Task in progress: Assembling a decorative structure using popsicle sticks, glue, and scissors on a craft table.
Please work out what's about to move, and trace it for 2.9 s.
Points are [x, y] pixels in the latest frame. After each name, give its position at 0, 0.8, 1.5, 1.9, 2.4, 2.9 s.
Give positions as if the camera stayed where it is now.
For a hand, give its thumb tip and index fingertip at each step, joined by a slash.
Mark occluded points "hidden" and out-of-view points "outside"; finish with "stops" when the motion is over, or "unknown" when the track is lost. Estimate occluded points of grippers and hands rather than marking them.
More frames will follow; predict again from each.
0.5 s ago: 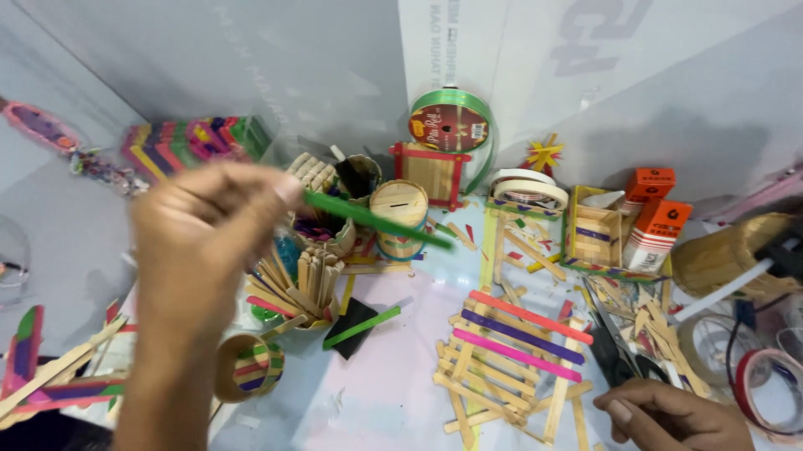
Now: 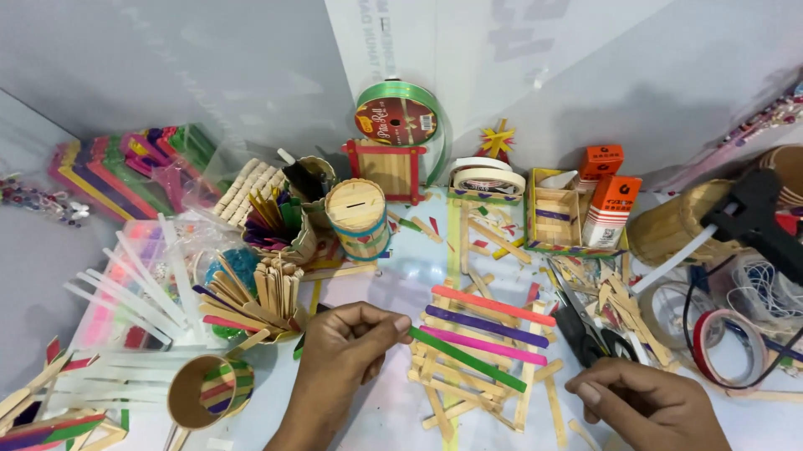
green popsicle stick: [467, 360] [483, 368] stops
yellow popsicle stick: hidden hidden hidden hidden [252, 193] [334, 225]
left hand: [405, 317]/[407, 326] [425, 334]/[412, 349] [251, 210]/[244, 205] [263, 192]/[260, 184] [219, 157]/[225, 151] [263, 184]/[244, 166]

